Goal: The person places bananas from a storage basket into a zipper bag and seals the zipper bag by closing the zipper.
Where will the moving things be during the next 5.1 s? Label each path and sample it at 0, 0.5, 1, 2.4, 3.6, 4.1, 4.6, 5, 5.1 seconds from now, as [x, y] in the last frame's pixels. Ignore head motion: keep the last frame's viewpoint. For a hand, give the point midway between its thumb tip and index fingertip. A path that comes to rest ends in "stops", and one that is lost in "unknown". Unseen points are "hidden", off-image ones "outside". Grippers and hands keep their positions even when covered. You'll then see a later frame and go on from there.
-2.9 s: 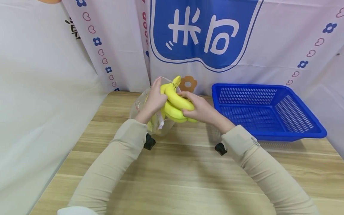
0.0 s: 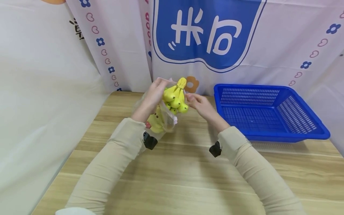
yellow banana bunch: [176, 97] [181, 99] [179, 93] [179, 93] [175, 89] [174, 89] [177, 93] [178, 100] [179, 100]
yellow banana bunch with green stem: [157, 122] [165, 123] [170, 121] stops
clear plastic zipper bag: [160, 113] [168, 113] [171, 114] [173, 114] [173, 112] [173, 112] [175, 111] stops
left hand: [165, 81] [162, 83] [156, 82] [159, 84] [158, 85] [158, 85] [161, 86] [156, 84] [156, 84]
right hand: [181, 95] [183, 101] [189, 95] [187, 96] [181, 95] [185, 92] [184, 95] [186, 92] [185, 91]

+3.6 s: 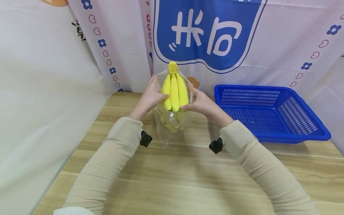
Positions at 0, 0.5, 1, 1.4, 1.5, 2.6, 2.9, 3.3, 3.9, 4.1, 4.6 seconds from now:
yellow banana bunch: [175, 90] [174, 90] [177, 93] [179, 101] [179, 101] [178, 105] [179, 105] [179, 104] [176, 102] stops
clear plastic zipper bag: [173, 112] [173, 113] [175, 111] [175, 109] [176, 109] [175, 105] [175, 105] [176, 104] [175, 101] stops
left hand: [158, 85] [159, 86] [162, 87] [156, 84] [156, 84] [163, 85] [164, 90] [161, 94] [148, 89] [147, 87] [146, 84]
right hand: [181, 96] [185, 92] [184, 96] [186, 93] [185, 92] [193, 80] [195, 78] [198, 78] [203, 79] [203, 79] [200, 80]

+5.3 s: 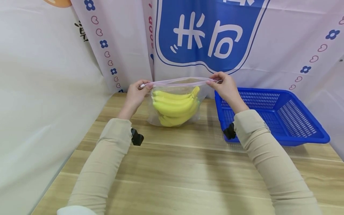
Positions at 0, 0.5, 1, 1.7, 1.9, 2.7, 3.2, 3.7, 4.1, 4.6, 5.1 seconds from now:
yellow banana bunch: [175, 103] [177, 103] [179, 105] [183, 106] stops
clear plastic zipper bag: [175, 102] [176, 102] [178, 102] [180, 104] stops
left hand: [148, 84] [152, 84] [158, 85] [163, 86] [161, 84] [159, 84] [160, 85] [161, 86] [159, 85] [165, 87] [165, 86]
right hand: [204, 80] [188, 80] [169, 82] [173, 86] [174, 86] [166, 85] [161, 84] [163, 86] [167, 87] stops

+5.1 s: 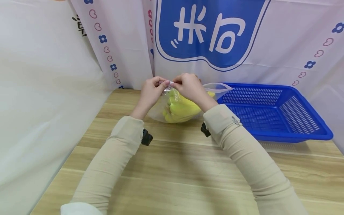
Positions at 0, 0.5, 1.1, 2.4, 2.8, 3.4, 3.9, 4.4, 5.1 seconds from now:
left hand: [165, 82] [164, 83] [162, 83] [156, 82] stops
right hand: [166, 85] [169, 87] [174, 87] [183, 87] [185, 86] [190, 87] [192, 88] [195, 89] [199, 89]

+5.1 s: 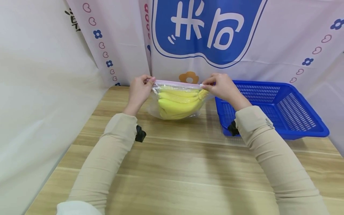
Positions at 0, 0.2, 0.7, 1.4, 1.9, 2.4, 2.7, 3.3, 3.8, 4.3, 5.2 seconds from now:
yellow banana bunch: [180, 100] [180, 101] [179, 100] [179, 100] [178, 100] [178, 100] [177, 100] [176, 101] [175, 102] [173, 103] [173, 111]
yellow banana bunch with green stem: [173, 115] [172, 115] [172, 115] [171, 115] [172, 115] [171, 115] [171, 115] [171, 116] [171, 116] [169, 118] [175, 95]
clear plastic zipper bag: [178, 99] [179, 99] [178, 99] [178, 99] [178, 99] [178, 99] [178, 100] [177, 100] [176, 101] [173, 103] [173, 105]
left hand: [150, 79] [150, 80] [149, 79] [148, 80] [148, 80] [147, 80] [146, 81] [144, 82] [147, 84] [150, 88] [156, 96]
right hand: [197, 86] [198, 86] [201, 86] [206, 85] [209, 85] [210, 85] [211, 86] [212, 88] [206, 88] [196, 87] [187, 103]

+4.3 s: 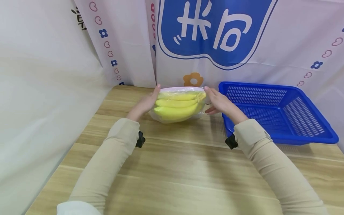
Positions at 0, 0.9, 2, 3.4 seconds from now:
yellow banana bunch: [177, 105] [177, 112] [158, 107] hidden
yellow banana bunch with green stem: [173, 119] [179, 96] [162, 90] hidden
clear plastic zipper bag: [177, 105] [178, 106] [158, 103] hidden
left hand: [155, 89] [160, 97] [140, 102] unknown
right hand: [201, 88] [191, 104] [171, 106] unknown

